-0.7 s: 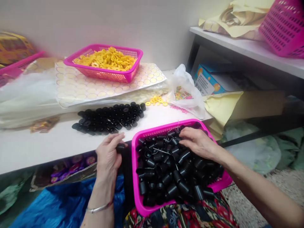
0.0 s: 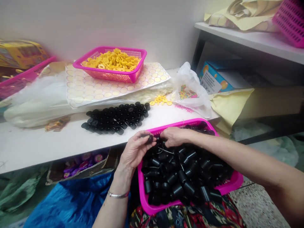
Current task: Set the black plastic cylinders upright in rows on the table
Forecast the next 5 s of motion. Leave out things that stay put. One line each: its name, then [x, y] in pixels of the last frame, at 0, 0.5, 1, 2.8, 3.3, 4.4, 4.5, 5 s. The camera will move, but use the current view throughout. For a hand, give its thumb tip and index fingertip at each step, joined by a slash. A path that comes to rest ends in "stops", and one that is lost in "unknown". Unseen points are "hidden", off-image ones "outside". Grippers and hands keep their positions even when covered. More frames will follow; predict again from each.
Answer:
black plastic cylinder: [149, 139] [168, 152] [173, 148] hidden [87, 126] stops
black plastic cylinder: hidden [183, 137] [195, 142] hidden hidden hidden hidden hidden
black plastic cylinder: hidden hidden hidden hidden [150, 143] [160, 144] stops
left hand: [150, 138]/[149, 133] [177, 157]/[178, 155] [180, 153]/[178, 146] unknown
right hand: [168, 145]/[165, 143] [187, 138]/[177, 131] [196, 148]/[192, 133] [185, 150]/[179, 149] [172, 154]/[168, 148] [176, 146]/[167, 143] [176, 146]/[168, 144] [175, 146]/[169, 145]

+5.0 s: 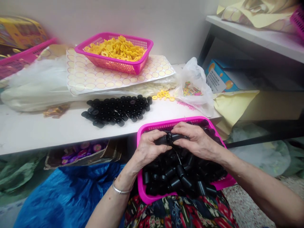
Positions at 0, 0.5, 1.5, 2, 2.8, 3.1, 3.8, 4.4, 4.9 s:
black plastic cylinder: [161, 139] [167, 141] [76, 126] [80, 122] [90, 121] stops
black plastic cylinder: hidden hidden hidden hidden [203, 131] [236, 159] [212, 180] [231, 168] [222, 162]
left hand: [172, 147]/[172, 139] [174, 150]/[175, 137] [83, 125]/[79, 125] [90, 121]/[77, 120] [94, 122]/[77, 119] [131, 126]/[125, 118] [181, 176]/[189, 163] [176, 167]/[174, 145] [159, 146]/[160, 139]
right hand: [176, 141]/[170, 139] [170, 149]/[169, 140] [190, 142]/[189, 139] [180, 143]/[171, 143] [201, 139]/[198, 126] [232, 167]/[232, 151] [208, 183]/[205, 175] [219, 170]/[228, 160] [215, 167]/[220, 156]

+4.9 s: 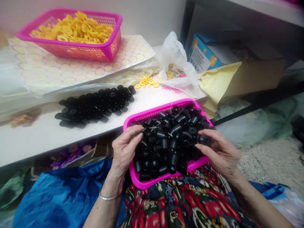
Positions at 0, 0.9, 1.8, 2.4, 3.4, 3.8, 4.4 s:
black plastic cylinder: [204, 140] [195, 139] [194, 138] [197, 135] [194, 132] [169, 126] [165, 125]
black plastic cylinder: hidden hidden hidden hidden [144, 125] [149, 120] [152, 122]
left hand: [142, 136]/[143, 129] [129, 139]/[127, 132] [135, 136]/[141, 132] [136, 135]/[140, 132] [146, 128]/[143, 124] [144, 121]/[144, 118] [148, 122]/[149, 117]
right hand: [198, 146]/[202, 134] [192, 146]/[193, 132] [191, 146]/[192, 134] [194, 142]/[194, 130] [191, 139]/[192, 127] [168, 134]/[163, 120] [165, 132]/[158, 120]

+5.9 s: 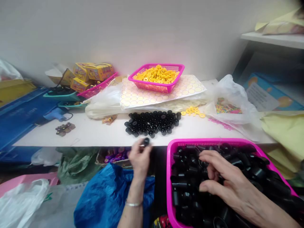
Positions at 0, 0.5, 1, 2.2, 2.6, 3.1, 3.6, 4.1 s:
black plastic cylinder: [145, 142] [137, 135] [127, 128] stops
black plastic cylinder: hidden hidden hidden [233, 148] [229, 150] [147, 137] [143, 134] [146, 134]
black plastic cylinder: hidden hidden hidden [249, 149] [236, 152] hidden hidden hidden
right hand: [201, 182]/[198, 164] [281, 153]/[277, 156] [252, 147]/[249, 142] [254, 156]/[248, 143] [233, 160]/[227, 148] [234, 149]/[232, 145] [243, 164]/[234, 161] [256, 154]/[247, 143]

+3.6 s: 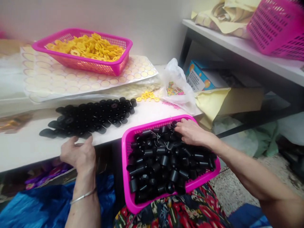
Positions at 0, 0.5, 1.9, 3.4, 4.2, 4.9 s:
black plastic cylinder: hidden hidden [171, 121] [55, 140] stops
black plastic cylinder: hidden hidden hidden hidden [161, 128] [161, 136]
left hand: [95, 136]/[85, 135] [156, 129]/[160, 129] [174, 123]/[170, 117] [64, 138]/[51, 143] [144, 139]/[147, 136] [153, 131]/[150, 123]
right hand: [184, 136]/[179, 135] [189, 127]/[185, 120] [184, 134]/[185, 124] [175, 130]/[171, 130] [160, 133]/[156, 129] [160, 143]/[154, 137]

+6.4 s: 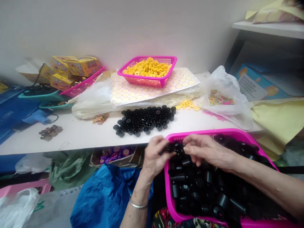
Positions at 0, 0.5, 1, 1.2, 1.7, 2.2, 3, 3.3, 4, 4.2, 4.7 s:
black plastic cylinder: [170, 148] [147, 139] [125, 131] stops
black plastic cylinder: hidden hidden hidden hidden [260, 155] [264, 164] [246, 153] [243, 151] outside outside [291, 161]
black plastic cylinder: hidden hidden hidden hidden hidden hidden [211, 141] [209, 141] [220, 136] [227, 137] [241, 143]
right hand: [184, 150]/[185, 149] [241, 142]/[242, 140] [217, 153]/[208, 154] [218, 151]/[208, 145] [264, 158]/[262, 149] [263, 169]/[264, 159] [244, 161]/[247, 148] [245, 158]/[244, 144] outside outside [286, 167]/[294, 156]

